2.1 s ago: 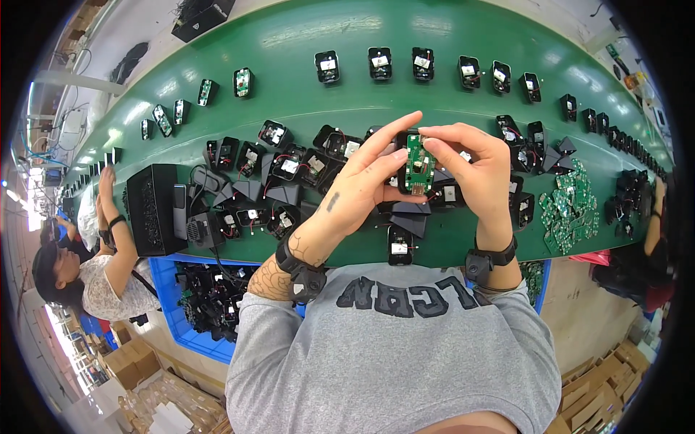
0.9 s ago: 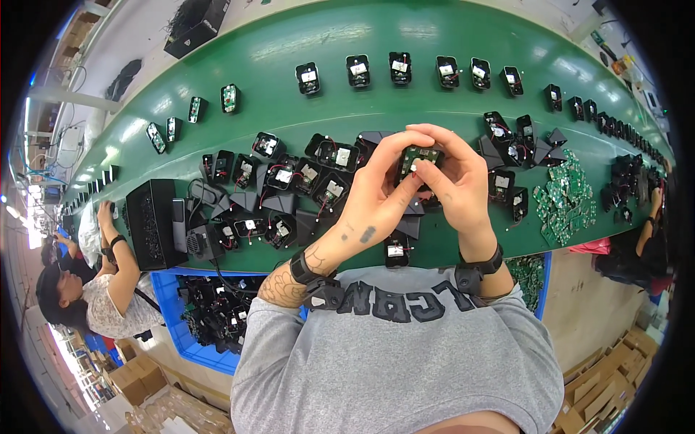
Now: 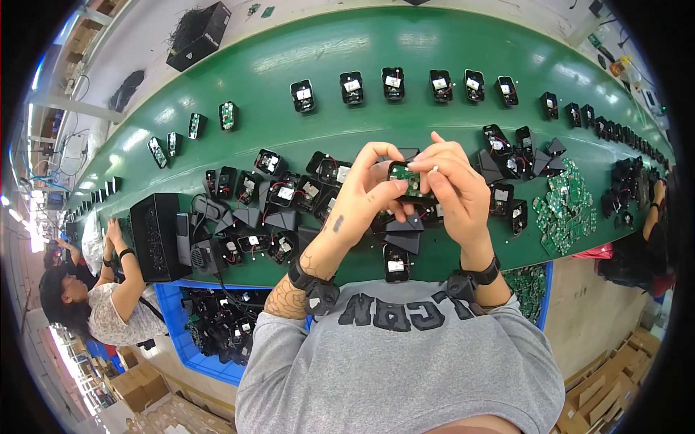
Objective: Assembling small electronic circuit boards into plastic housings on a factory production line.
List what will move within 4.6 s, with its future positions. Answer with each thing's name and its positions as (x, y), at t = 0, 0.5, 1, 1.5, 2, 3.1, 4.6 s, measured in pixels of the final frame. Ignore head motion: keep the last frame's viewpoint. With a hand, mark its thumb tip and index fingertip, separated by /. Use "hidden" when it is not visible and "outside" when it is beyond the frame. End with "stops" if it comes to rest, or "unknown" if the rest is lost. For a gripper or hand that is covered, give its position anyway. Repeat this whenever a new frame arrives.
black plastic housing: (408, 179) (413, 176) (404, 171) (405, 177) (399, 184) (391, 159) hidden
green circuit board: (407, 179) (411, 175) (415, 171) (406, 177) (399, 184) (394, 161) hidden
black plastic housing: (302, 95) (302, 95) (302, 95) (302, 95) (302, 95) (302, 95) (250, 58)
left hand: (407, 184)/(400, 158) (404, 178)/(395, 151) (410, 187)/(396, 155) (414, 196)/(406, 168) (388, 166)/(394, 165) (400, 173)/(386, 142) (258, 62)/(251, 47)
right hand: (432, 173)/(417, 167) (443, 179)/(431, 183) (430, 188)/(431, 187) (431, 187)/(433, 190) (440, 198)/(429, 186) (414, 178)/(413, 163) (589, 144)/(596, 124)

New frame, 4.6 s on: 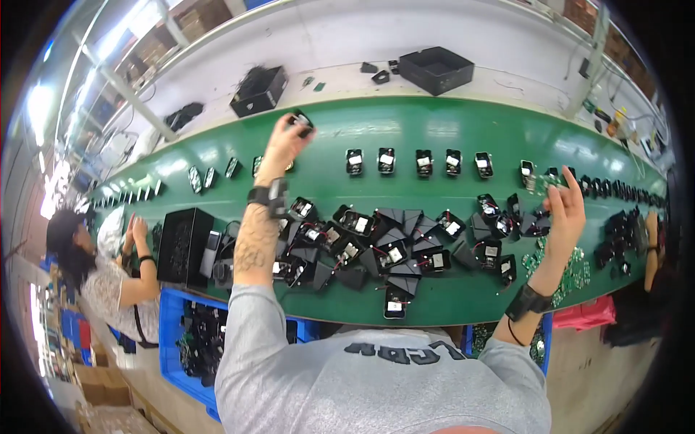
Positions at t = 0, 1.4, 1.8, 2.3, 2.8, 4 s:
black plastic housing: (301, 124) (434, 191) (444, 186) (451, 188) (445, 191) (444, 197)
green circuit board: (540, 183) (441, 190) (448, 185) (451, 186) (445, 189) (444, 195)
left hand: (306, 128)/(303, 115) (442, 214)/(438, 153) (452, 214)/(437, 147) (449, 208)/(439, 147) (443, 209)/(443, 148) (442, 201)/(439, 172)
right hand: (555, 188)/(562, 171) (453, 184)/(453, 167) (460, 177)/(461, 162) (446, 186)/(448, 153) (442, 191)/(444, 155) (461, 187)/(454, 183)

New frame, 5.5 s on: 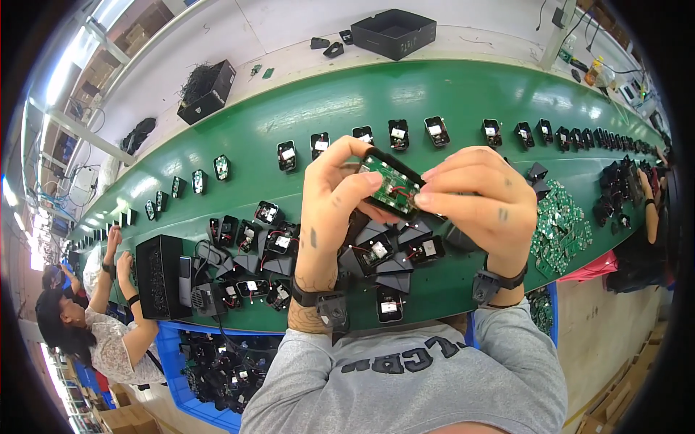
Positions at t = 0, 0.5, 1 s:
left hand: (381, 171)/(382, 157) (386, 178)/(384, 158) (392, 180)/(393, 165)

